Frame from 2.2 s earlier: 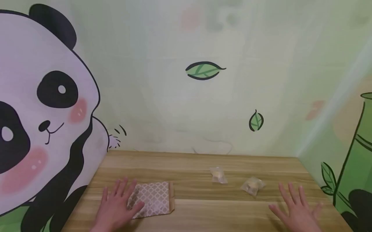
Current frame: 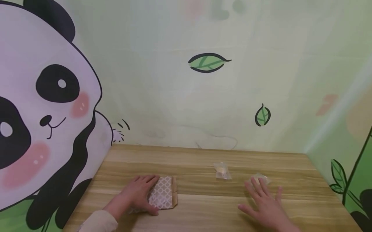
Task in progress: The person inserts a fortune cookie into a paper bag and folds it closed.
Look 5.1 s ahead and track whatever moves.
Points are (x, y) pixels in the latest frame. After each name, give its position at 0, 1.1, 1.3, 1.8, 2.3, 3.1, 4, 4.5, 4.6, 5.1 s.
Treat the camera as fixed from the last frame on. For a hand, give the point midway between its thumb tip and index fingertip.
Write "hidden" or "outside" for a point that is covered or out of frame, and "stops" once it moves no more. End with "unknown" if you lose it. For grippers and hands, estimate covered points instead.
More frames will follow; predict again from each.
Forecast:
patterned paper bag: (155, 193) (180, 201) (184, 201) stops
left hand: (159, 187) (181, 193) (184, 194) (186, 194) (187, 195) (194, 194) stops
right hand: (235, 188) (215, 191) (211, 193) (201, 194) (200, 195) (200, 195) (200, 196) (211, 183) (214, 178) (220, 162)

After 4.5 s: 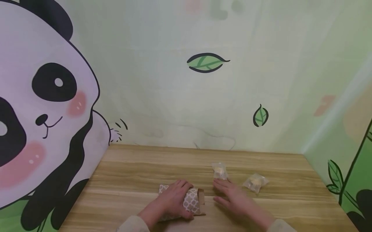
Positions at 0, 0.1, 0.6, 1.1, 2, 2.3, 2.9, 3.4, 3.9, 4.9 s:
wrapped fortune cookie: (220, 171) (220, 171) (220, 171) (219, 171) (216, 176) (218, 179) (214, 184) (207, 193) (206, 201) (201, 202)
right hand: (209, 184) (212, 178) (218, 162) (218, 163) (211, 168) (211, 172) (210, 177) (204, 186) (205, 191) (200, 189)

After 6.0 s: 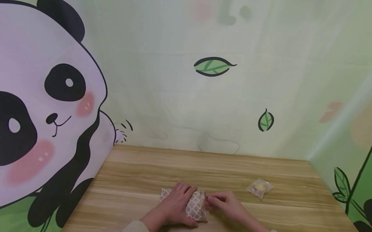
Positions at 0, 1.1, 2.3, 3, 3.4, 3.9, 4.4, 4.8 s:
wrapped fortune cookie: (260, 188) (260, 188) (260, 188) (258, 187) (255, 189) (249, 191) (244, 188) (231, 187)
right hand: (203, 191) (201, 197) (259, 186) (259, 176) (252, 176) (245, 179) (241, 179) (232, 180)

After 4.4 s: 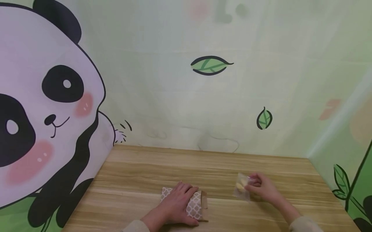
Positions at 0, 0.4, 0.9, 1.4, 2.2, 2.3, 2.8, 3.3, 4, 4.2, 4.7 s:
wrapped fortune cookie: (243, 186) (229, 185) (217, 193) (210, 205) (207, 206) (206, 206) (206, 205) (206, 203) (205, 203) hidden hidden
right hand: (240, 177) (232, 179) (221, 182) (212, 190) (205, 190) (206, 190) (205, 193) (205, 195) (202, 195) (201, 196) (207, 193)

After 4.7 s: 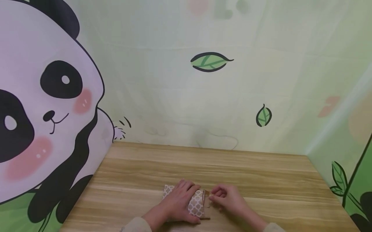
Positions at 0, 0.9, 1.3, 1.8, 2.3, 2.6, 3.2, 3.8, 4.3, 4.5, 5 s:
patterned paper bag: (187, 202) (189, 195) (196, 191) (202, 188) (208, 187) (208, 187) (207, 189) (207, 192) (207, 194) (206, 196) (205, 197)
left hand: (198, 195) (198, 188) (198, 182) (197, 173) (197, 171) (197, 171) (193, 169) (193, 170) (190, 170) stops
right hand: (206, 190) (205, 190) (207, 182) (211, 171) (210, 166) (210, 165) (216, 165) (215, 171) stops

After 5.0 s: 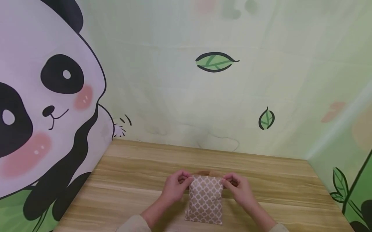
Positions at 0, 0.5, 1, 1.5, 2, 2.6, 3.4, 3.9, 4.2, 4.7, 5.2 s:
patterned paper bag: (205, 199) (205, 200) (206, 201) (207, 204) (209, 206) (209, 208) (209, 210) (208, 211) stops
left hand: (190, 173) (189, 171) (194, 170) (194, 176) (193, 179) (193, 180) (194, 182) (195, 182) (195, 183) (199, 186) (200, 186)
right hand: (216, 175) (216, 176) (216, 177) (215, 178) (215, 178) (216, 178) (209, 181) (208, 185) (207, 187) stops

